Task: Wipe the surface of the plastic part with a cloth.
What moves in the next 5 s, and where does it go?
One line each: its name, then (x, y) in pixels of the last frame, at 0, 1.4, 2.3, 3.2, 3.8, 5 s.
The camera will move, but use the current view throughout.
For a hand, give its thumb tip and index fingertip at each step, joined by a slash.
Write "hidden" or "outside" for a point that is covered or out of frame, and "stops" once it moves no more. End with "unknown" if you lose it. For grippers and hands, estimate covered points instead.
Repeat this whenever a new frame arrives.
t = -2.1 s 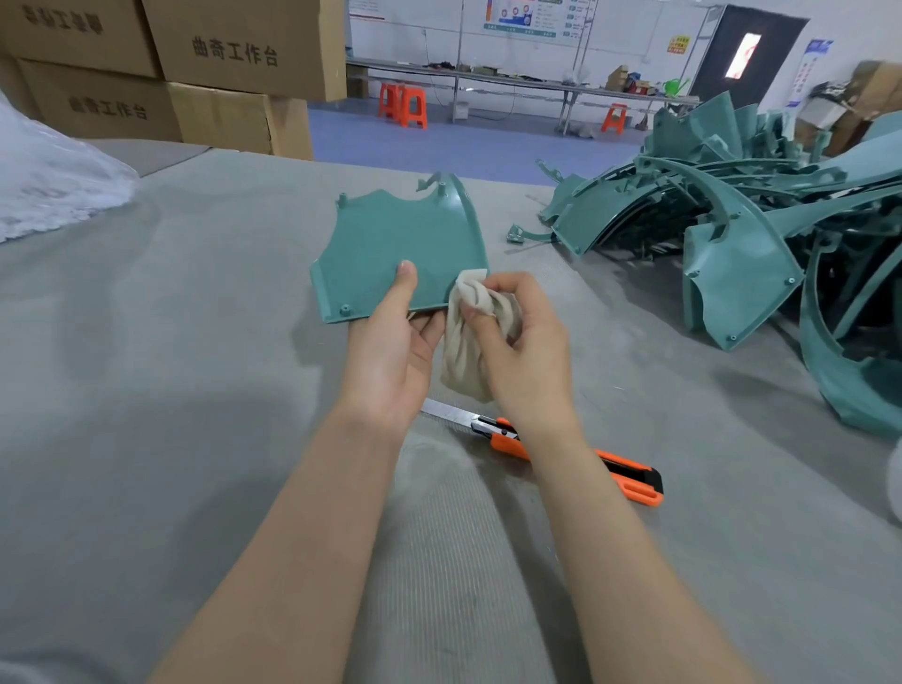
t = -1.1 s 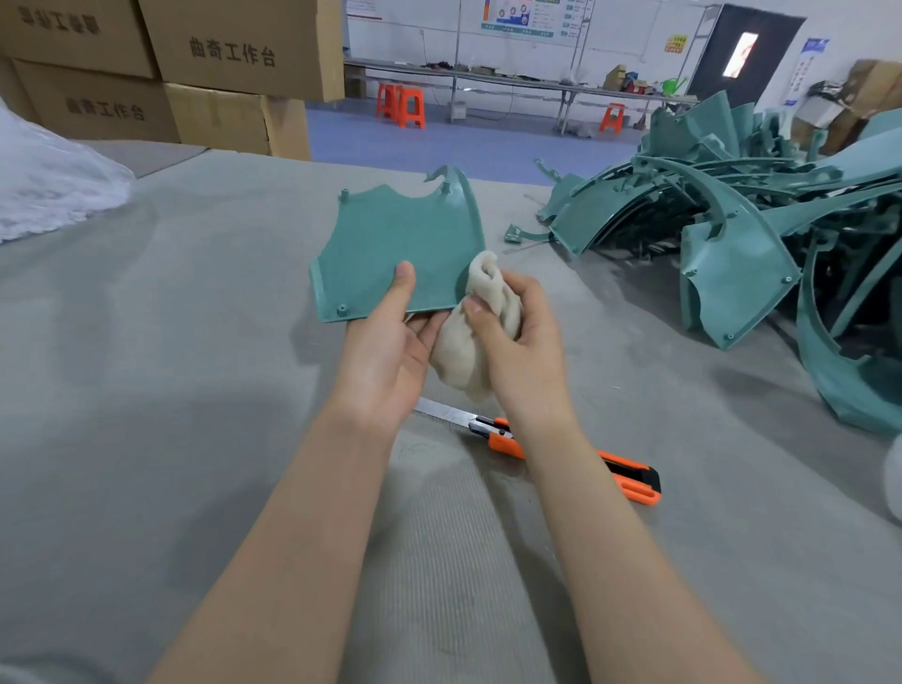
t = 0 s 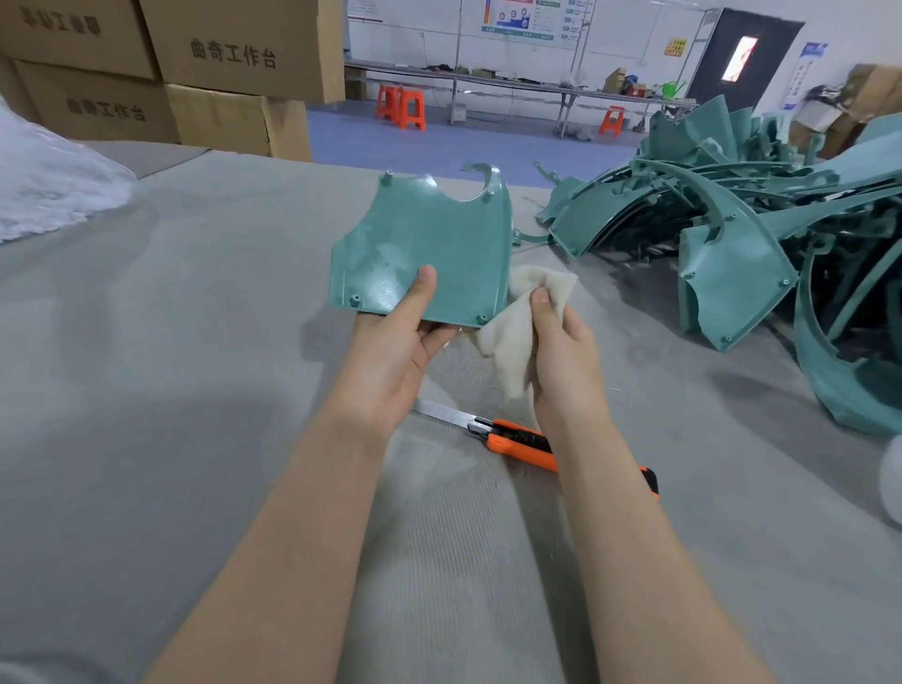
teal plastic panel with curved arm: (427, 250) (387, 259) (427, 245) (475, 297) (433, 285) (419, 279)
off-white cloth: (520, 322) (502, 306) (561, 321) (574, 315) (546, 328) (555, 329)
left hand: (431, 269)/(425, 244) (400, 271)/(385, 251) (427, 259)/(423, 238) (475, 312)/(479, 294) (447, 292)/(448, 281) (416, 284)/(429, 271)
right hand: (533, 289)/(508, 296) (490, 302)/(498, 286) (548, 309)/(539, 310) (550, 301)/(547, 302) (516, 312)/(515, 311) (531, 300)/(531, 303)

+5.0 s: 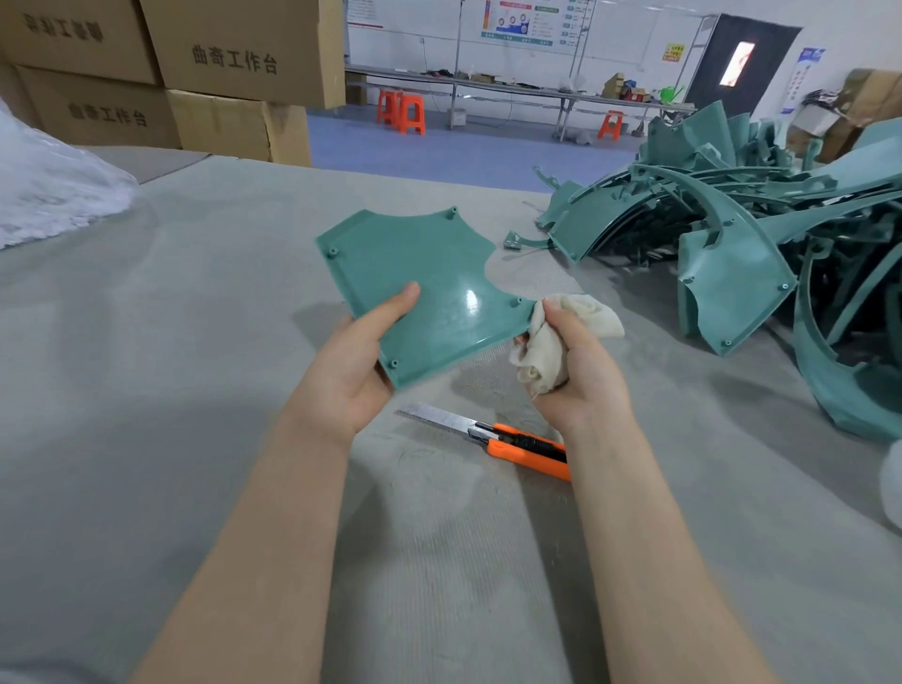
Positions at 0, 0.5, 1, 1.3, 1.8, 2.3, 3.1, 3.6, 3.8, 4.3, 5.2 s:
teal plastic panel with curved arm: (420, 285) (401, 269) (399, 246) (397, 254) (412, 255) (392, 261) (374, 268) (361, 282) (377, 284) (394, 284) (351, 263)
off-white cloth: (557, 336) (533, 338) (550, 333) (551, 334) (581, 344) (602, 338) (595, 381) stops
orange utility knife: (536, 451) (536, 451) (536, 451) (536, 451) (536, 451) (536, 451) (533, 451) (537, 347) (506, 335) (501, 344) (532, 416)
left hand: (417, 289)/(430, 276) (459, 291)/(474, 287) (455, 287)/(457, 275) (458, 286)/(461, 277) (440, 305)/(437, 281) (414, 283)/(417, 278) (377, 279)/(388, 280) (371, 286)/(385, 284) (389, 289)/(406, 288) (405, 291)/(417, 291) (363, 273)/(372, 269)
right hand: (532, 305)/(532, 308) (509, 303)/(508, 302) (528, 302)/(521, 308) (526, 303)/(527, 305) (561, 316)/(564, 330) (600, 359)/(620, 332) (480, 429)/(497, 416) (514, 286)/(494, 287) (474, 301)/(472, 328) (460, 317)/(489, 345) (474, 363)/(524, 398)

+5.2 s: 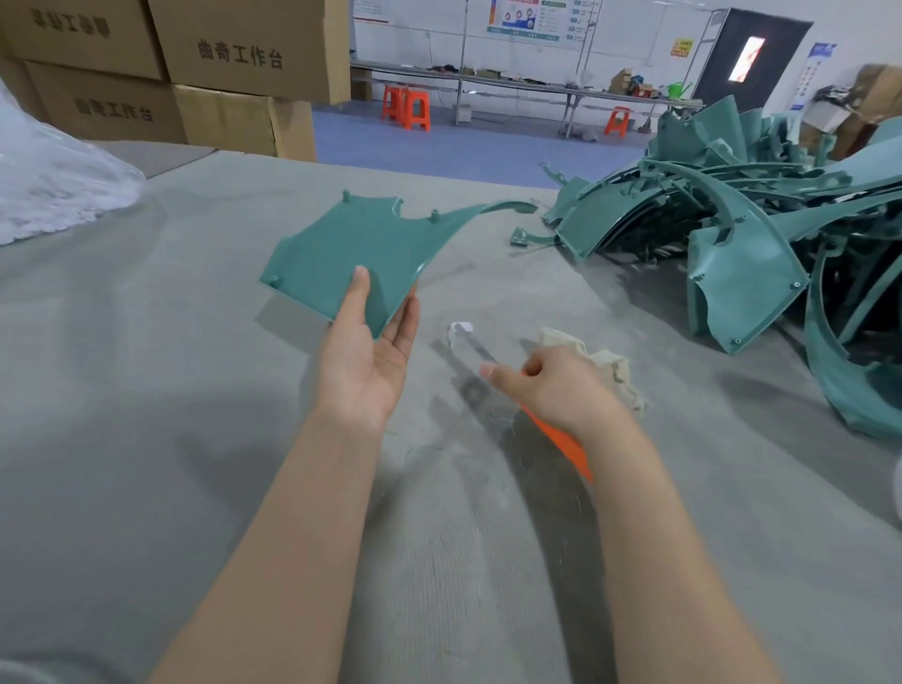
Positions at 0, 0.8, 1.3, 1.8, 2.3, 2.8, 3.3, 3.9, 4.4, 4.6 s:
teal plastic panel with curved arm: (358, 258) (389, 259) (458, 257) (416, 251) (455, 267) (436, 267) (400, 262) (367, 247) (342, 244) (343, 238)
off-white cloth: (598, 367) (611, 293) (542, 325) (546, 332) (558, 344) (579, 345) (550, 347) (576, 343) (571, 346) (569, 339)
orange utility knife: (540, 413) (515, 454) stops
left hand: (371, 267)/(380, 264) (414, 279)/(410, 271) (478, 297)/(488, 283) (427, 278)/(428, 262) (458, 298)/(464, 279) (430, 289)/(436, 277) (429, 287)/(438, 282) (394, 277)/(409, 267) (366, 282)/(374, 268) (367, 279)/(376, 266)
right hand: (481, 360)/(531, 395) (623, 305)/(632, 284) (536, 308)/(524, 298) (549, 309)/(538, 306) (552, 315)/(534, 306) (581, 310)/(566, 306) (551, 328)/(547, 327) (584, 315)/(579, 318) (560, 314)/(566, 325) (549, 319)/(546, 310)

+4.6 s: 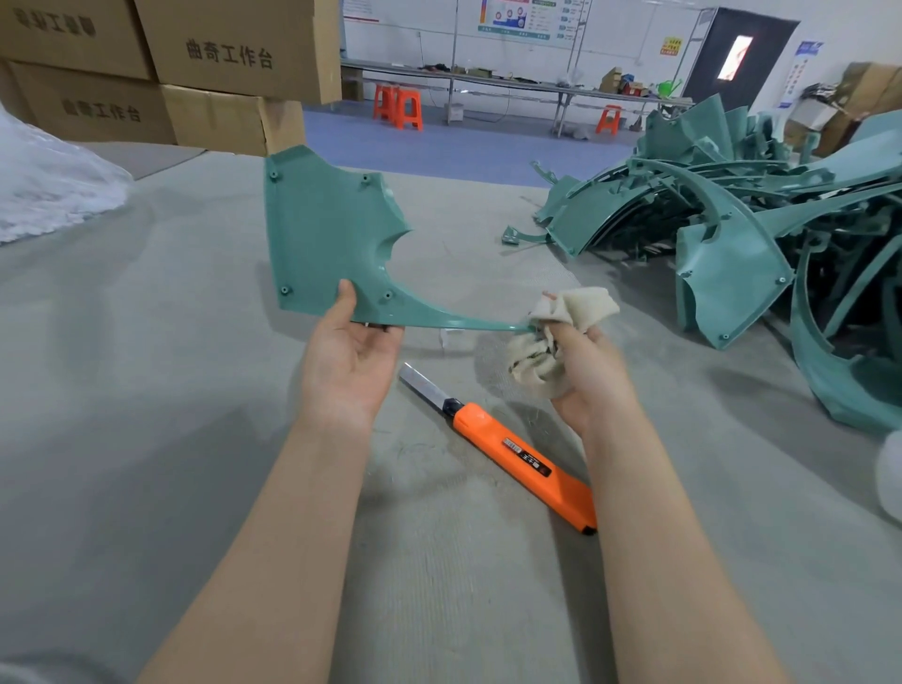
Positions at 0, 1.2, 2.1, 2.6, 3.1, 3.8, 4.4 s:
teal plastic panel with curved arm: (334, 238) (298, 252) (347, 225) (332, 231) (335, 239) (324, 230) (396, 241)
off-white cloth: (557, 336) (584, 335) (550, 341) (532, 339) (539, 345) (565, 345) (599, 348)
left hand: (358, 279)/(367, 266) (329, 284)/(334, 269) (366, 269)/(377, 260) (354, 272)/(363, 259) (358, 275)/(366, 264) (352, 269)/(361, 256) (346, 261)/(364, 255)
right hand: (540, 317)/(536, 308) (580, 315)/(577, 300) (567, 314)/(555, 328) (536, 304)/(521, 311) (547, 298)/(523, 315) (582, 306)/(560, 308) (595, 323)/(585, 325)

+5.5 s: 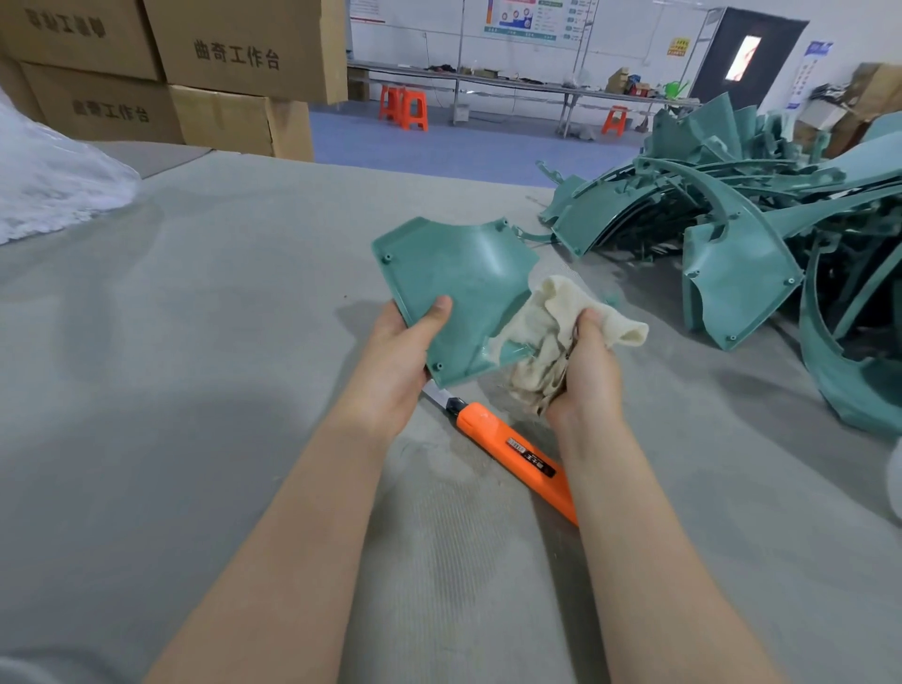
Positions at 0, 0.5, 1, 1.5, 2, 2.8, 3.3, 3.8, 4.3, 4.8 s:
teal plastic panel with curved arm: (458, 292) (419, 276) (451, 283) (453, 285) (418, 269) (421, 277) (419, 270) (416, 257) (416, 257) (409, 257)
off-white cloth: (554, 336) (584, 348) (536, 339) (569, 353) (543, 346) (526, 368) (552, 355) (508, 367) (507, 366) (520, 348)
left hand: (444, 300)/(446, 285) (404, 287)/(409, 267) (435, 289)/(436, 267) (425, 282)/(434, 257) (392, 267)/(395, 245) (394, 274)/(399, 255) (394, 269)/(398, 252) (393, 257)/(399, 241) (396, 260)/(400, 243) (390, 262)/(390, 245)
right hand: (583, 307)/(552, 309) (590, 349)/(618, 310) (554, 307)/(540, 298) (587, 325)/(594, 325) (566, 297)/(528, 298) (528, 314)/(508, 327) (564, 319)/(550, 313) (514, 331)/(503, 322) (530, 312)/(492, 319) (528, 298)/(528, 304)

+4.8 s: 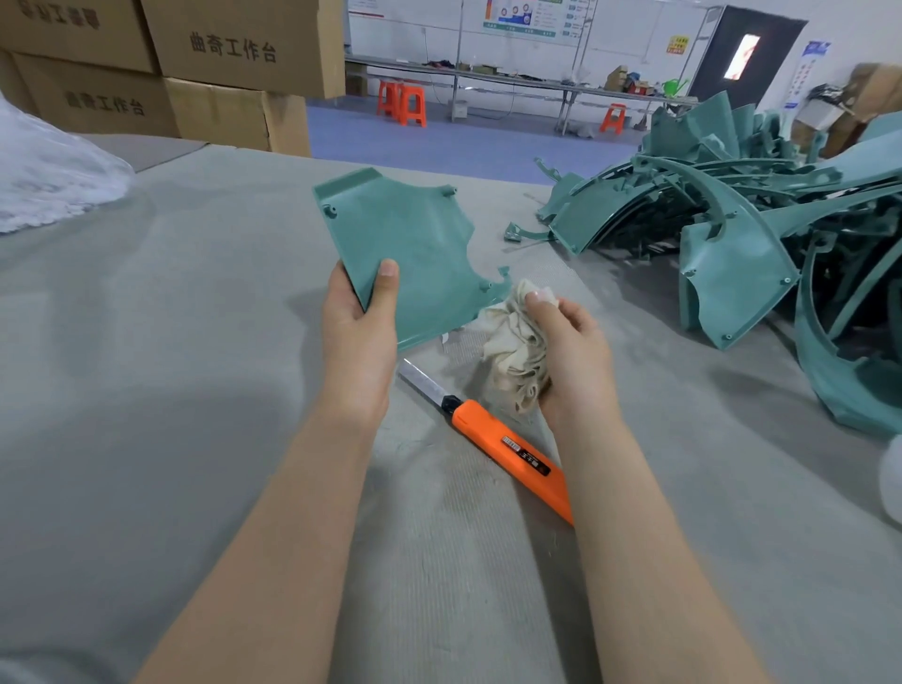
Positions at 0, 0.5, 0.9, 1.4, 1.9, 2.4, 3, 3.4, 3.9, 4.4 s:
teal plastic panel with curved arm: (404, 254) (462, 267) (419, 253) (411, 254) (441, 267) (411, 263) (412, 263) (414, 251) (393, 244) (413, 241)
off-white cloth: (516, 346) (518, 356) (522, 356) (475, 357) (523, 363) (568, 367) (482, 359) (451, 368) (447, 368) (442, 370)
left hand: (386, 259)/(386, 241) (440, 266)/(447, 247) (398, 254)/(402, 233) (393, 263)/(407, 245) (411, 268)/(425, 247) (370, 258)/(392, 238) (396, 268)/(405, 249) (401, 260)/(411, 248) (381, 257)/(394, 241) (408, 269)/(416, 252)
right hand: (524, 295)/(524, 302) (530, 306)/(531, 311) (536, 306)/(533, 309) (467, 309)/(482, 312) (534, 310)/(548, 324) (575, 324)/(571, 325) (516, 294)/(472, 297) (468, 315)/(437, 310) (451, 319)/(468, 317) (428, 323)/(460, 315)

